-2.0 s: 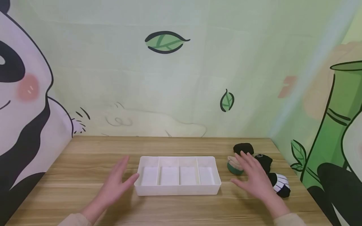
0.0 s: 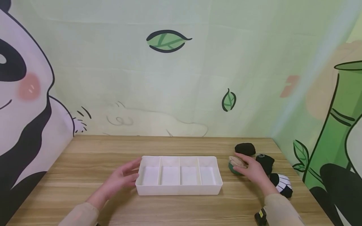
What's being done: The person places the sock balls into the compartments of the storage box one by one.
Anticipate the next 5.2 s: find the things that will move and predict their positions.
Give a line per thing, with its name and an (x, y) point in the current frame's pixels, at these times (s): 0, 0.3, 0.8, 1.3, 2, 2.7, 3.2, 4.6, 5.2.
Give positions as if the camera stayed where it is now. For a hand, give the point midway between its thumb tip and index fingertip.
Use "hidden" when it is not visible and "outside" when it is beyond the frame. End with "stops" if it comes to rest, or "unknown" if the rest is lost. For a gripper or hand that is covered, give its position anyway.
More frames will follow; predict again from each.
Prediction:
green and beige sock ball: (236, 165) (237, 165) (238, 166) (236, 165) (232, 162) (223, 162) (215, 165) (210, 176) (210, 176)
right hand: (228, 156) (228, 156) (230, 156) (230, 153) (227, 152) (219, 152) (211, 155) (211, 158) (222, 162)

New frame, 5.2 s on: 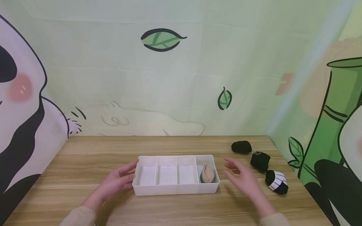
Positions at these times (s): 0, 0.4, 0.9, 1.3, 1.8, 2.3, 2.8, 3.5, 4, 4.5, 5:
black and white striped sock ball: (277, 182) (277, 182) (277, 182) (277, 182) (277, 182) (277, 180) (277, 180) (276, 181) (270, 178) (257, 176) (247, 172)
right hand: (218, 161) (230, 163) (244, 163) (253, 163) (261, 166) (262, 169) (262, 171) (262, 174) (256, 171) (245, 169) (235, 166)

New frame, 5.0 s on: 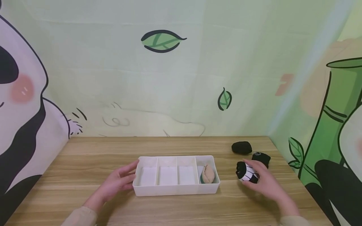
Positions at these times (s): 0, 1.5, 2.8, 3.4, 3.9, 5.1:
black and white striped sock ball: (247, 173) (207, 168) (188, 170) (187, 170) stops
right hand: (235, 166) (200, 163) (182, 164) (181, 164) (181, 165) (185, 163)

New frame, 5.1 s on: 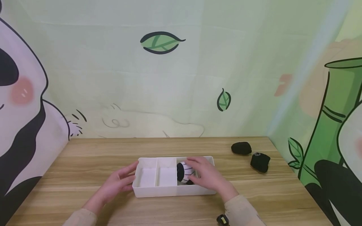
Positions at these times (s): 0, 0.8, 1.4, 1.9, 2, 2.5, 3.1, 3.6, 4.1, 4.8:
right hand: (184, 164) (195, 163) (211, 162) (224, 161) (226, 160) (239, 158) (246, 154) (247, 154) stops

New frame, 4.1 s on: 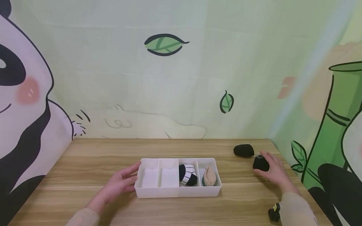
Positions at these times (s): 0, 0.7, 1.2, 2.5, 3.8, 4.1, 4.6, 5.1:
black sock ball with gray patch: (261, 164) (261, 165) (261, 165) (257, 169) (240, 161) (235, 160) (224, 161) (211, 163)
right hand: (249, 157) (250, 159) (251, 159) (247, 163) (231, 155) (226, 155) (216, 156) (205, 159)

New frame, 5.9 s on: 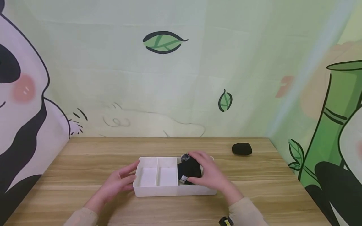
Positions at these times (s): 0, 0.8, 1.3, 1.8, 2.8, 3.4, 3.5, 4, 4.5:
black sock ball with gray patch: (191, 167) (174, 170) (168, 171) (166, 171) (166, 176) stops
right hand: (186, 162) (170, 166) (164, 165) (163, 165) (164, 164) (171, 161) (174, 160) (192, 152) (210, 148)

